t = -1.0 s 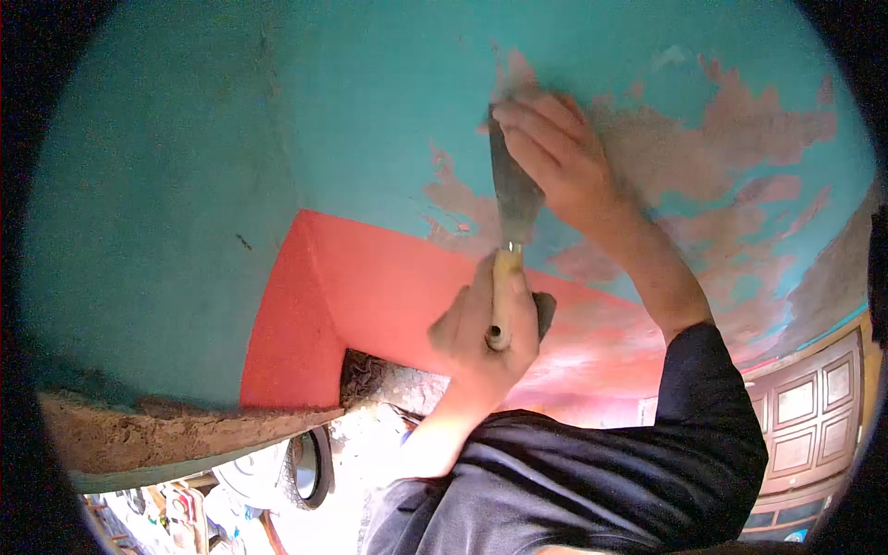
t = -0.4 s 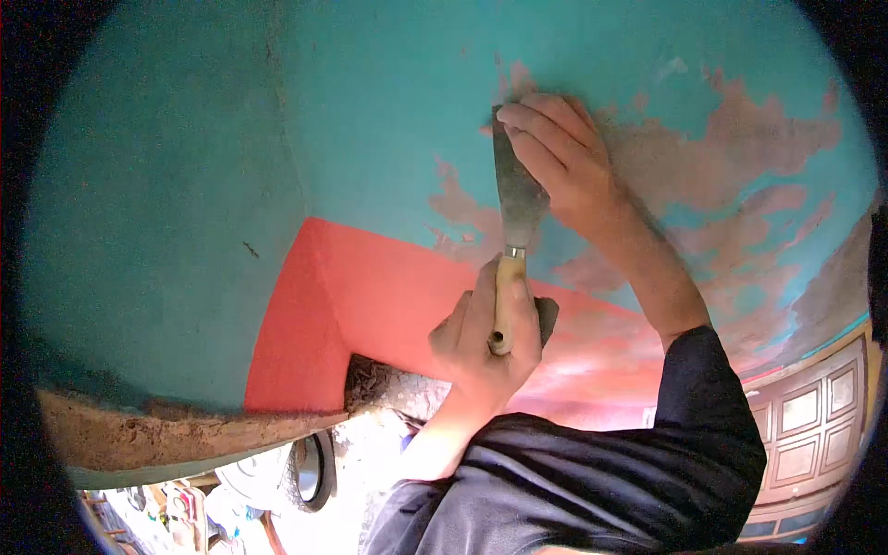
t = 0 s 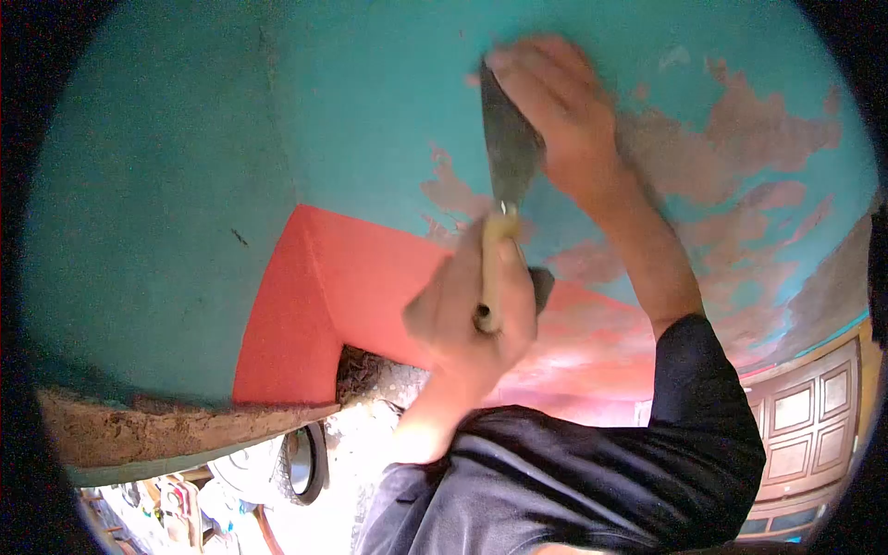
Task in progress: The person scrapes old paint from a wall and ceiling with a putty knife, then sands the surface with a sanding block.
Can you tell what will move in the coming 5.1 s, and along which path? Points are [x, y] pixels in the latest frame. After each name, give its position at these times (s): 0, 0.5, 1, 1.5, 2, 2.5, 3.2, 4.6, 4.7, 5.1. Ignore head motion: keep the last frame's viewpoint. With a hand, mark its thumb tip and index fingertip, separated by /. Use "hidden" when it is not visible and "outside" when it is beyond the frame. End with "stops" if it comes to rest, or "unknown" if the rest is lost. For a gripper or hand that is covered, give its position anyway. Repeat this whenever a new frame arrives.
putty knife with wooden handle: [506, 191] [513, 209] [510, 171] [524, 202] [515, 171] [525, 177] [533, 164] [536, 156] [535, 175] [545, 201]
dark gray sanding pad: [541, 286] [544, 302] [547, 274] [554, 296] [550, 273] [555, 274] [566, 273] [564, 265] [560, 278] [564, 295]
left hand: [513, 252]/[507, 208] [502, 245]/[495, 221] [523, 230]/[508, 205] [527, 250]/[518, 212] [523, 238]/[516, 196] [519, 242]/[522, 187] [535, 237]/[532, 173] [528, 222]/[530, 171] [527, 240]/[532, 195] [534, 262]/[537, 216]
right hand: [509, 118]/[498, 90] [516, 124]/[500, 95] [512, 83]/[492, 44] [527, 116]/[514, 83] [523, 84]/[509, 42] [532, 89]/[517, 50] [542, 81]/[529, 43] [556, 77]/[538, 32] [548, 88]/[526, 40] [556, 115]/[539, 76]

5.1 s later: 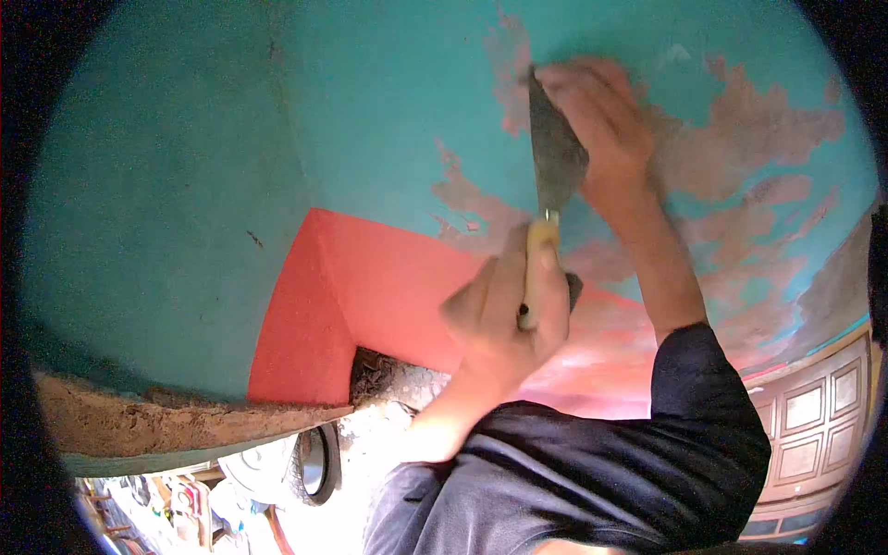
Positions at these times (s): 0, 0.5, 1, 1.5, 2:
putty knife with wooden handle: [552, 198] [549, 177] [554, 186] [568, 217] [555, 179]
dark gray sanding pad: [572, 289] [573, 271] [578, 278] [588, 300] [582, 274]
left hand: [543, 258]/[544, 213] [541, 239]/[540, 194] [552, 235]/[539, 211] [568, 257]/[562, 226] [553, 236]/[553, 194]
right hand: [561, 116]/[542, 78] [562, 98]/[541, 58] [566, 105]/[549, 69] [574, 140]/[558, 107] [565, 99]/[550, 60]

